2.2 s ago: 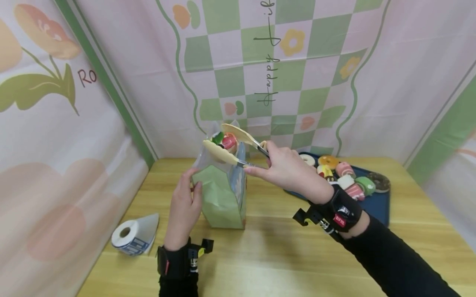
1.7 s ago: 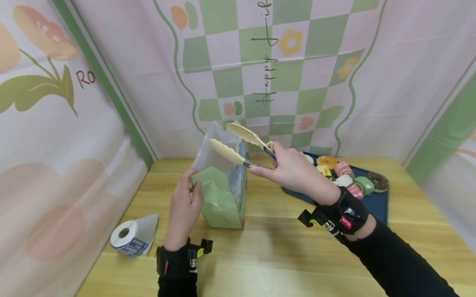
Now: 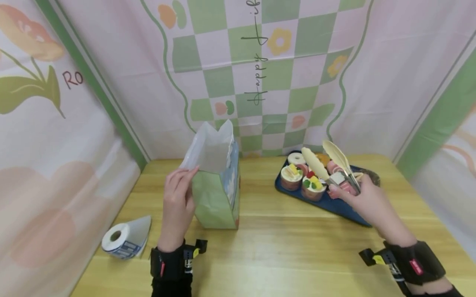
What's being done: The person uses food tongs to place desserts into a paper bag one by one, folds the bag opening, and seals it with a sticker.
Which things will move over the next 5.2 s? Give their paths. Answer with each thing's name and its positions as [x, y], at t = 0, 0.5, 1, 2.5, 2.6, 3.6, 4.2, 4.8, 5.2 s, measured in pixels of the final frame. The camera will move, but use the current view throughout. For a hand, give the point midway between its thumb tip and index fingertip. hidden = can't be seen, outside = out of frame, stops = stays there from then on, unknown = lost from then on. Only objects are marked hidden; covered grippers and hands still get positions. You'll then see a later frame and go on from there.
cream-tipped food tongs: [336, 173] [338, 192] [336, 199] [328, 203] [328, 203] [331, 191] [323, 177] [311, 166] [303, 158]
cupcake with strawberry, mango and chocolate: [314, 187] [314, 187] [314, 187] [314, 187] [312, 186] [313, 172] [306, 156] [293, 145] [283, 138]
right hand: [351, 186] [359, 204] [357, 207] [345, 211] [345, 211] [347, 200] [335, 191] [326, 178] [318, 173]

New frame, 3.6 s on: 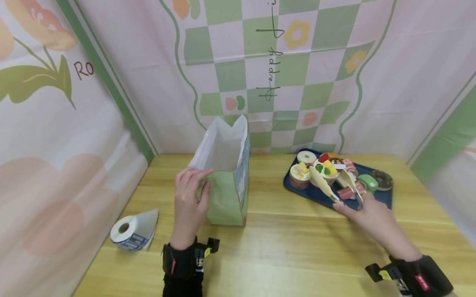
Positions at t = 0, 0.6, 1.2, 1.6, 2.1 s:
cream-tipped food tongs: [344, 191] [337, 177] [325, 165] [318, 157] [308, 146]
cupcake with strawberry, mango and chocolate: [325, 171] [320, 155] [307, 143] [297, 135] [286, 122]
right hand: [360, 201] [350, 191] [341, 178] [333, 172] [327, 162]

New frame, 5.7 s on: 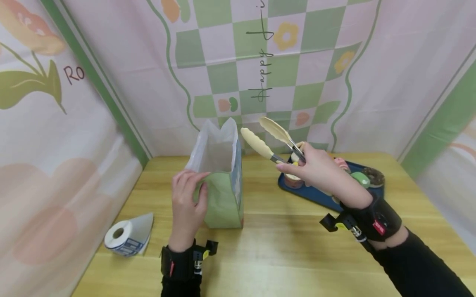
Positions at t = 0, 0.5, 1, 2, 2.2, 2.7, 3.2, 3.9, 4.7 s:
cream-tipped food tongs: [277, 148] [297, 162] [304, 173] [307, 180] [307, 180] [306, 181] stops
right hand: [296, 163] [312, 178] [320, 185] [327, 188] [327, 189] [324, 192] [321, 192] stops

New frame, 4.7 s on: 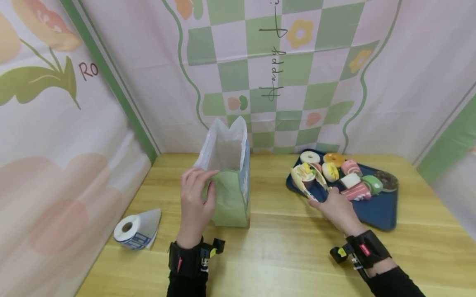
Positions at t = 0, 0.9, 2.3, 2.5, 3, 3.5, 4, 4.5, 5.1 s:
cream-tipped food tongs: [314, 185] [316, 183] [313, 165] [313, 161] [313, 153] [308, 147] [301, 141] [293, 137] [274, 137]
cream swirl cupcake with mango: [306, 175] [306, 172] [299, 151] [298, 147] [297, 139] [290, 131] [282, 123] [273, 117] [253, 116]
right hand: [330, 197] [333, 193] [326, 178] [326, 177] [328, 169] [324, 162] [317, 156] [309, 153] [291, 153]

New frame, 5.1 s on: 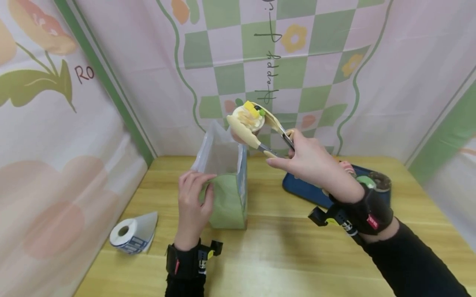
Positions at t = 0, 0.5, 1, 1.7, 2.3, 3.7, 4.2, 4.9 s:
cream-tipped food tongs: [269, 139] [254, 148] [248, 153] [244, 154] [252, 153] [318, 177] [331, 184] [349, 191]
cream swirl cupcake with mango: [249, 118] [232, 129] [227, 135] [224, 138] [216, 174] stops
right hand: [286, 154] [272, 163] [265, 164] [261, 166] [269, 168] [332, 190] [349, 193] [368, 206]

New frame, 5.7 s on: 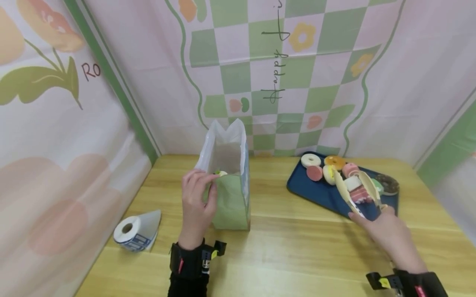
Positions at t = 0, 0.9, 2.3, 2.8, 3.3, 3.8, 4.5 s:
cream-tipped food tongs: [362, 199] [361, 198] [364, 193] [362, 187] [353, 173] [344, 161] [317, 147]
small white cake piece: [352, 183] [352, 183] [352, 178] [346, 169] [332, 158] [321, 145] [293, 131]
right hand: [382, 211] [380, 211] [381, 209] [377, 202] [359, 195] [356, 178] [333, 161]

